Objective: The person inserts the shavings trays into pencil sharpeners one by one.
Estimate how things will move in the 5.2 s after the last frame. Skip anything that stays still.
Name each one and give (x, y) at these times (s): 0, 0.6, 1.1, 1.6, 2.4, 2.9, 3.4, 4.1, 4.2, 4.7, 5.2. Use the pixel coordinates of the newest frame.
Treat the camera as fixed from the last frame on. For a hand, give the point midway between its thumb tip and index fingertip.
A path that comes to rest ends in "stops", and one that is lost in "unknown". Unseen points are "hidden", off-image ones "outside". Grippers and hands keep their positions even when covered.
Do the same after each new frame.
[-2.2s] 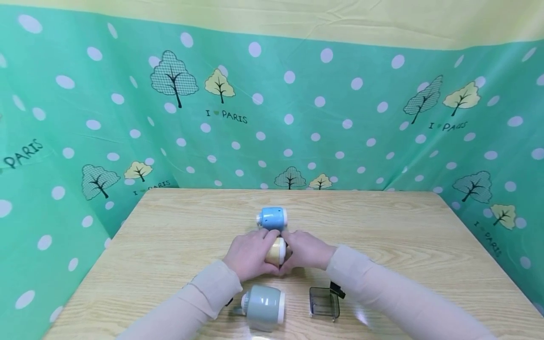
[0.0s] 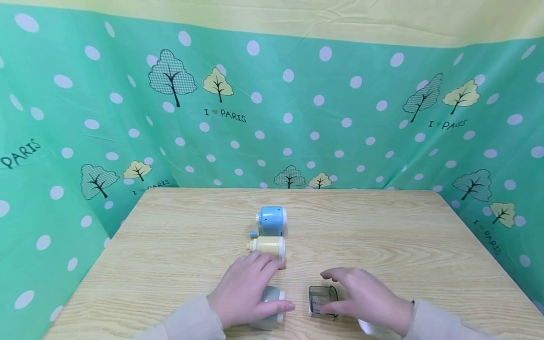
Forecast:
smoky transparent shavings tray: (323, 300) (323, 300) (324, 301) (323, 300) (324, 301) (322, 300) (317, 303) (313, 308) (312, 308) (308, 310) (305, 311)
left hand: (286, 287) (286, 296) (285, 306) (282, 311) (274, 315) stops
right hand: (318, 296) (324, 306) (326, 308) (326, 308) (326, 308) (324, 308) (320, 309) (313, 315) (312, 316) (309, 320) (306, 319)

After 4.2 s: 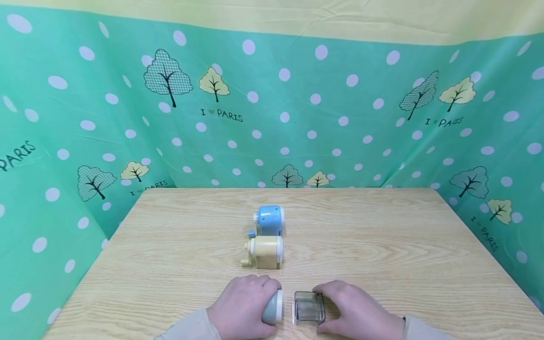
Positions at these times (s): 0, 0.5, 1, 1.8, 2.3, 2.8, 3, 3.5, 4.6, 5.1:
smoky transparent shavings tray: (309, 307) (305, 309) (303, 310) (296, 313) (293, 313) (291, 313) stops
right hand: (310, 315) (307, 319) (304, 318) (298, 320) (293, 320) (292, 320) (291, 320) (289, 319) stops

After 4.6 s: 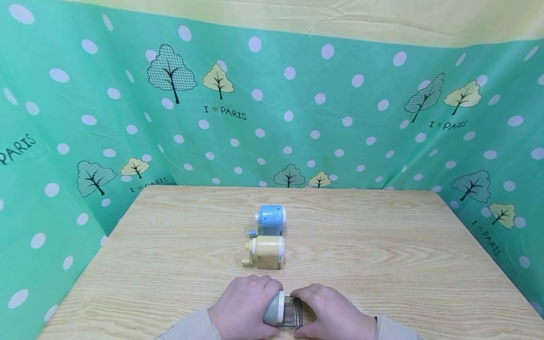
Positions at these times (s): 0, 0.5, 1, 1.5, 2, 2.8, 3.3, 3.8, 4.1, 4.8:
right hand: (289, 321) (286, 319) (284, 319) (282, 319) (278, 321) (277, 322) (274, 324) (272, 318) stops

